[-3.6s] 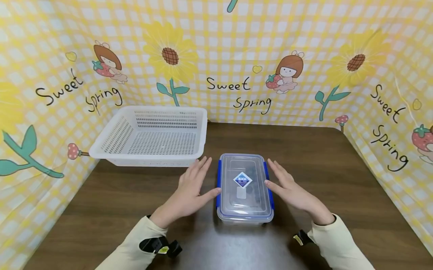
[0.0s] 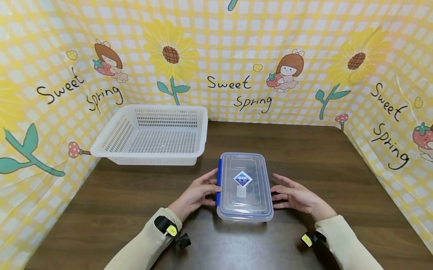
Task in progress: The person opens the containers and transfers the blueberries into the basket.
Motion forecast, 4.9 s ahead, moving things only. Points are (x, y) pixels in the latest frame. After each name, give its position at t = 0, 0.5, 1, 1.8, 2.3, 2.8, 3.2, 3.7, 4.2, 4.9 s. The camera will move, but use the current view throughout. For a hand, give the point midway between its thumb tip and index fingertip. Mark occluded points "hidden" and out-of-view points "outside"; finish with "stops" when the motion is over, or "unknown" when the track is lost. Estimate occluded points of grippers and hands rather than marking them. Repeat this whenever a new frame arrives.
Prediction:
clear plastic lid with blue label: (244, 185) (244, 185) (244, 185) (244, 185) (244, 185) (244, 185) (244, 185) (245, 185) (245, 186) (251, 170)
left hand: (213, 178) (213, 178) (213, 177) (214, 179) (208, 185) (207, 185) (207, 183) (213, 188) (213, 189) (218, 175)
right hand: (266, 181) (260, 184) (259, 184) (259, 184) (260, 185) (260, 185) (266, 186) (261, 192) (261, 192) (270, 178)

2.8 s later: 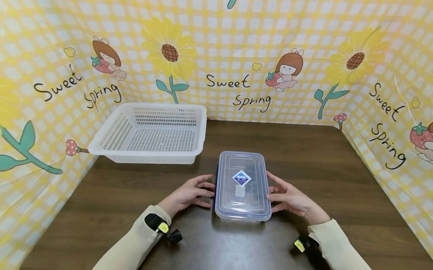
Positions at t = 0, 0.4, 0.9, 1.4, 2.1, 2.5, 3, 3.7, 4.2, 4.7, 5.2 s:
clear plastic lid with blue label: (243, 184) (243, 184) (243, 184) (243, 184) (250, 169) (267, 159) (292, 155) (310, 167) (308, 180) stops
left hand: (205, 184) (205, 182) (211, 187) (211, 188) (216, 174) (233, 163) (260, 158) (283, 172) (285, 172) (283, 168) (273, 153)
right hand: (258, 184) (264, 185) (260, 191) (259, 191) (268, 177) (284, 169) (310, 166) (325, 176) (323, 186) (320, 183) (322, 168)

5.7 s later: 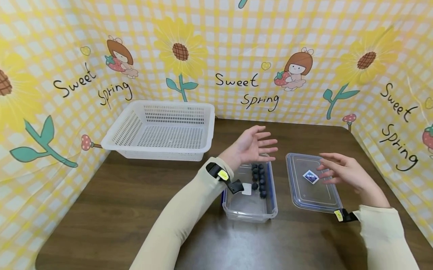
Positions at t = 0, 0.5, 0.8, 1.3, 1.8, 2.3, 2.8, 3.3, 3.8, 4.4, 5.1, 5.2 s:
blueberry: (254, 187) (254, 187) (254, 187) (254, 187) (256, 187) (257, 184) (258, 181) (259, 177) (248, 152) (221, 127) (188, 114) (185, 113)
left hand: (261, 131) (255, 155) (251, 163) (248, 175) (248, 184) (251, 187) (252, 187) (251, 176) (240, 151) (213, 126) (182, 113) (179, 112)
right hand: (312, 158) (286, 170) (276, 178) (268, 185) stops

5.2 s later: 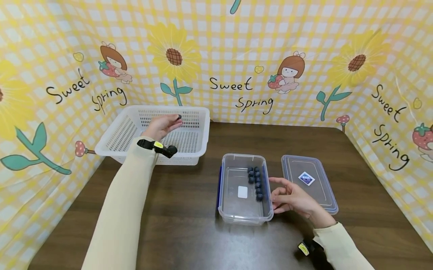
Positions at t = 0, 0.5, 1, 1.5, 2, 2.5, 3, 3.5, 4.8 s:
blueberry: (179, 117) (172, 123) (180, 143) stops
left hand: (174, 116) (165, 120) (162, 121) (176, 118) (198, 121) (219, 133) (233, 152) (244, 177) (253, 198)

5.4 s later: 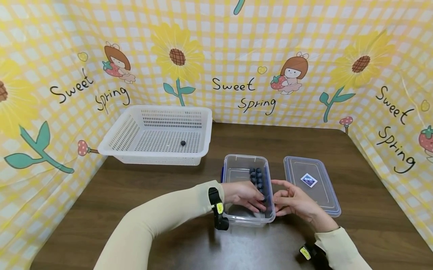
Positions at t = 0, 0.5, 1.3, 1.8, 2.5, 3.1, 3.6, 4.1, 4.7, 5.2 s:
blueberry: (262, 199) (264, 195) (257, 173) (240, 149) (206, 124) (183, 116) (174, 115) (180, 122) (190, 145) (190, 145)
left hand: (258, 200) (257, 196) (247, 171) (232, 149) (200, 124) (177, 116) (169, 113) (168, 112) (171, 114) (188, 114)

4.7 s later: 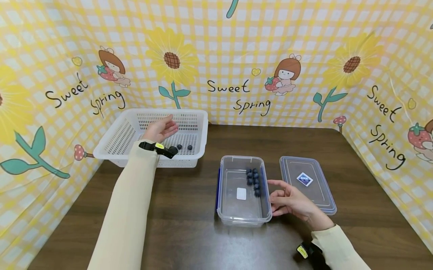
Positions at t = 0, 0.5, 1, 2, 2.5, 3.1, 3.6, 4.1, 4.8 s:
blueberry: (257, 194) (257, 194) (257, 194) (257, 194) (257, 194) (257, 194) (259, 196) (260, 195) (255, 173)
left hand: (166, 117) (184, 116) (206, 124) (238, 161) (245, 180) (248, 191) (254, 196) (253, 193) (247, 171)

